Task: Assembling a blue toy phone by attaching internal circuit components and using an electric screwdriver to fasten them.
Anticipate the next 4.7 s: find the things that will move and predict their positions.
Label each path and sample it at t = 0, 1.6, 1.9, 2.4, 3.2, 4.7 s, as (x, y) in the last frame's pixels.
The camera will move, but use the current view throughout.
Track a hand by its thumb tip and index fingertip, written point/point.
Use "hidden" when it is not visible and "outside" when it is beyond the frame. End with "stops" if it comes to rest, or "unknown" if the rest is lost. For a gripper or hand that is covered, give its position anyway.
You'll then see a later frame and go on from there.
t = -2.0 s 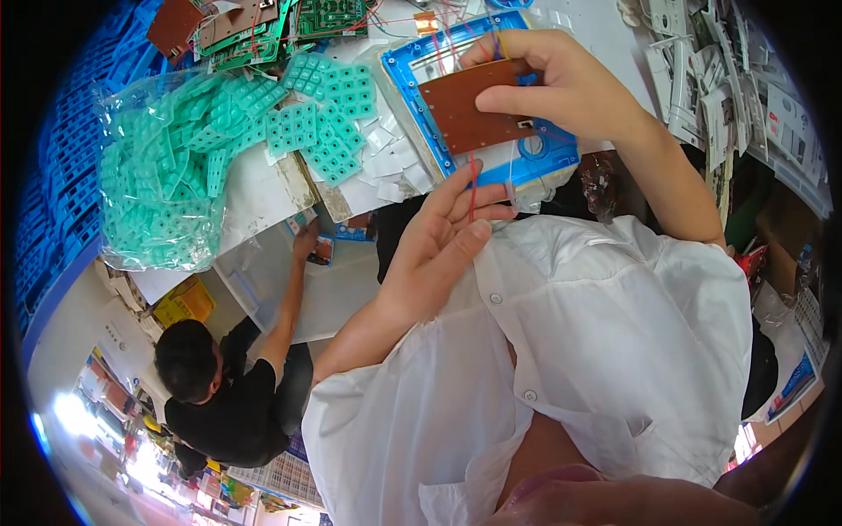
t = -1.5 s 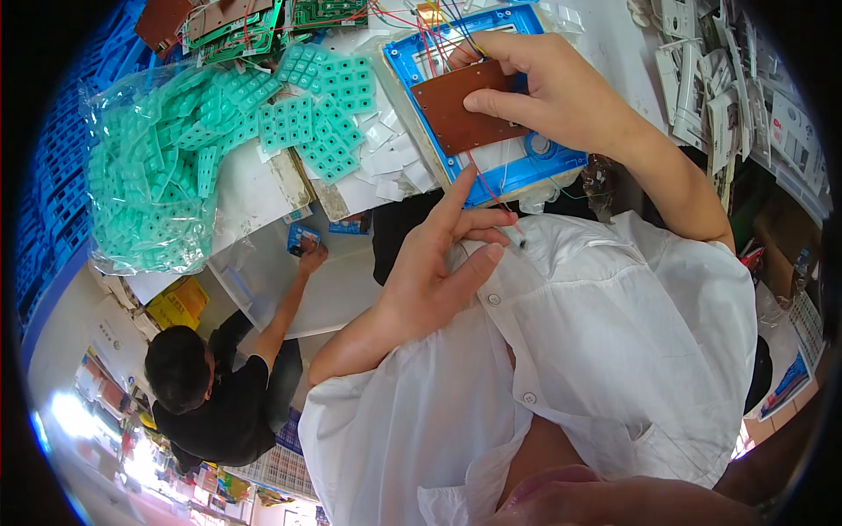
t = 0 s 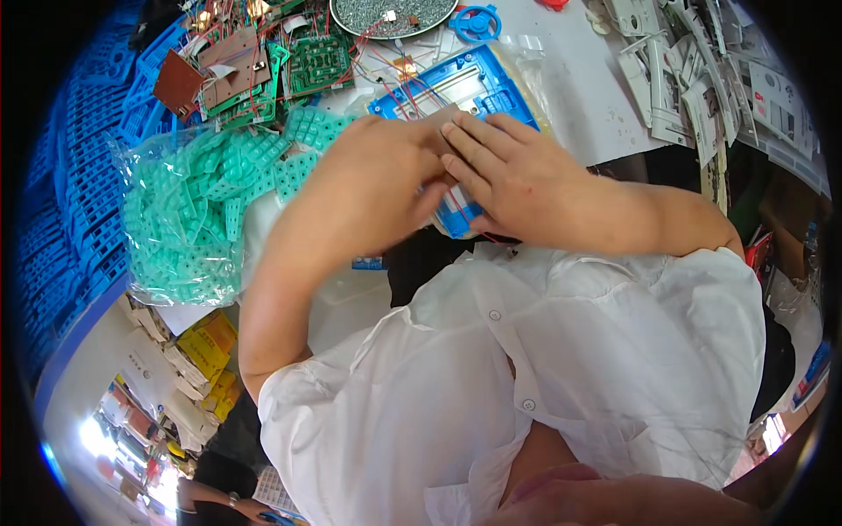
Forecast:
gray electric screwdriver: hidden (711, 125) (724, 120) (715, 79) (609, 173) (604, 60)
left hand: (434, 185)/(435, 160) (483, 157)/(488, 150) (493, 146)/(495, 132) outside (443, 184)/(441, 180) outside
right hand: (479, 220)/(452, 159) (806, 232)/(681, 59) (773, 182)/(664, 60) (740, 136)/(658, 32) (488, 240)/(452, 175) (495, 129)/(466, 75)

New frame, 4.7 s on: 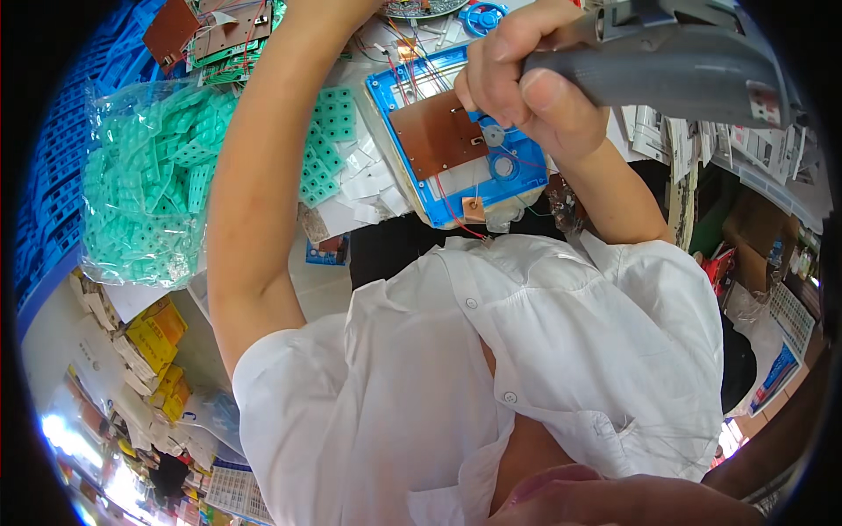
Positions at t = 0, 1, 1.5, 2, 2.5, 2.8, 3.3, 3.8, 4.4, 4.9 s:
gray electric screwdriver: (638, 71) (687, 151) (648, 165) (572, 52) (520, 36) (557, 45) hidden hidden hidden hidden
left hand: outside (448, 170)/(443, 169) (439, 181)/(438, 178) (436, 182)/(428, 166) (421, 186)/(427, 165) (436, 229)/(442, 206) (455, 215)/(457, 202) (413, 217)/(417, 207) (444, 232)/(453, 221) (458, 234)/(469, 225)
right hand: (529, 108)/(502, 56) (704, 255)/(629, 144) (633, 271)/(531, 153) (415, 107)/(411, 73) (390, 88)/(374, 62) unknown

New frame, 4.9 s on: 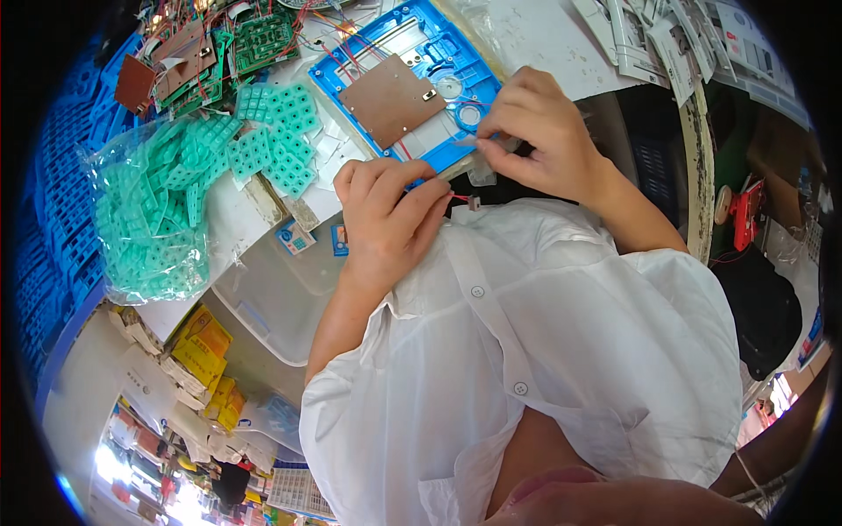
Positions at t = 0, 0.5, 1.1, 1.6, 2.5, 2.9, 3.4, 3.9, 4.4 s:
small copper foil tab on a wire: (435, 160) (435, 160) (431, 159) (421, 152) (420, 150) (416, 148) (418, 145) (417, 144) (429, 138)
left hand: (441, 198)/(445, 185) (411, 170)/(405, 156) (427, 171)/(423, 172) (429, 172)/(427, 169) (410, 173)/(408, 164) (408, 165)/(404, 160) (404, 169)/(404, 161) (410, 166)/(408, 163) (431, 153)/(428, 152)
right hand: (483, 148)/(487, 134) (487, 166)/(478, 139) (453, 164)/(450, 153) (438, 152)/(419, 135) (434, 141)/(439, 132) (432, 144)/(436, 134) (434, 140)/(438, 132) (434, 140)/(434, 131) (461, 156)/(454, 139)

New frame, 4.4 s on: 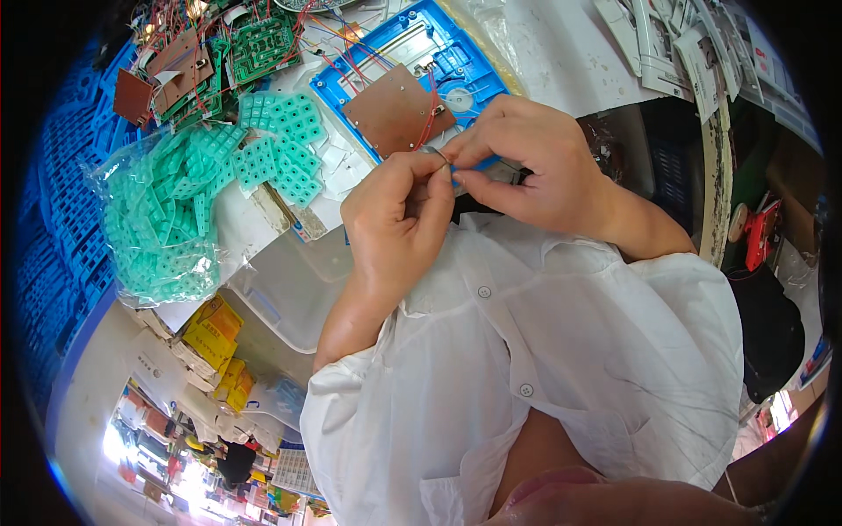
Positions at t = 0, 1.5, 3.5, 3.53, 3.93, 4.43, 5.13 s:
small copper foil tab on a wire: (438, 156) (432, 167) (418, 164) (418, 163) (416, 166) stops
small white backing paper: hidden hidden (399, 177) (386, 183) (329, 212) (330, 208) (359, 208)
left hand: (440, 169)/(437, 169) (424, 159)/(423, 156) (385, 187)/(366, 173) (372, 193)/(354, 179) (317, 223)/(301, 213) (326, 215)/(313, 203) (345, 211)/(347, 200)
right hand: (471, 175)/(464, 159) (470, 171)/(455, 163) (475, 201)/(433, 157) (475, 200)/(433, 157) (474, 192)/(424, 163) (464, 179)/(417, 161) (488, 192)/(448, 164)

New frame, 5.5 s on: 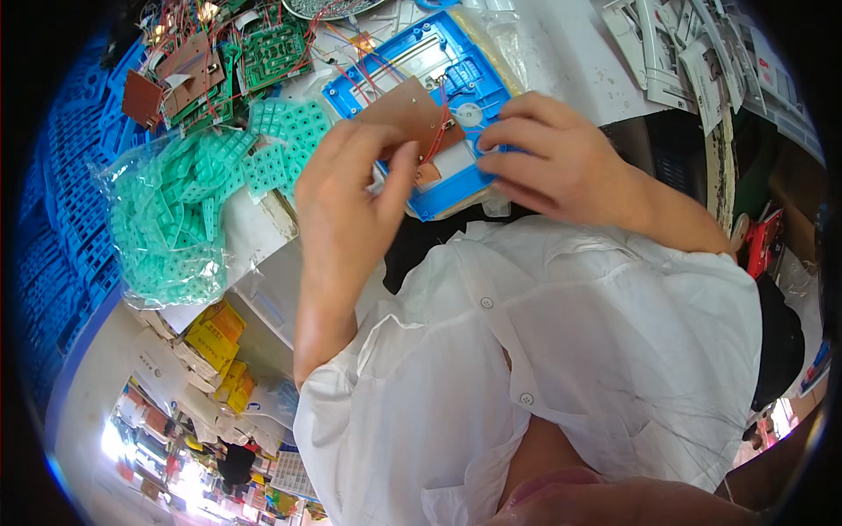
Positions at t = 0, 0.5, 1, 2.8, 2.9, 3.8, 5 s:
left hand: (411, 150)/(402, 144) (430, 154)/(424, 145) (489, 169)/(493, 158) (482, 194)/(512, 162) (482, 195)/(512, 162) (478, 190)/(509, 158) (423, 164)/(430, 109)
right hand: (509, 180)/(490, 159) (530, 187)/(513, 121) (535, 150)/(515, 133) (536, 164)/(541, 155) (538, 163)/(541, 156) (549, 197)/(542, 183) (454, 154)/(439, 146)

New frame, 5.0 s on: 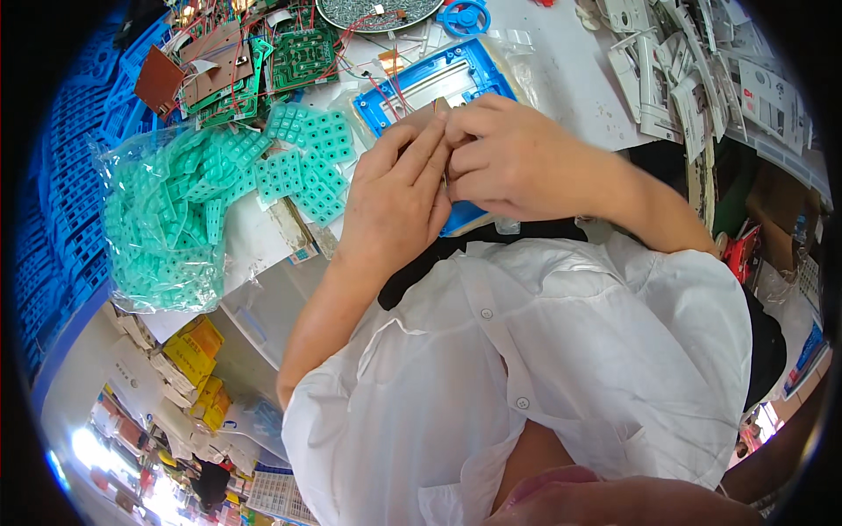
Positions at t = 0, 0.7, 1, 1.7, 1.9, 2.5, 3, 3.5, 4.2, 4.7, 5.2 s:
left hand: (436, 184)/(448, 133) (404, 84)/(371, 80) (401, 78)/(386, 83) (400, 82)/(382, 64) (405, 84)/(389, 69) (430, 93)/(430, 86) (444, 110)/(441, 96) (441, 89)/(428, 88) (433, 91)/(426, 86) (435, 136)/(450, 111) (437, 150)/(458, 117)
right hand: (469, 177)/(458, 168) (469, 100)/(467, 93) (498, 113)/(493, 106) (466, 103)/(475, 92) (464, 109)/(467, 95) (492, 132)/(474, 111) (544, 126)/(533, 107) (544, 133)/(537, 111) (472, 146)/(455, 101) (492, 159)/(480, 124) (513, 136)/(504, 109)

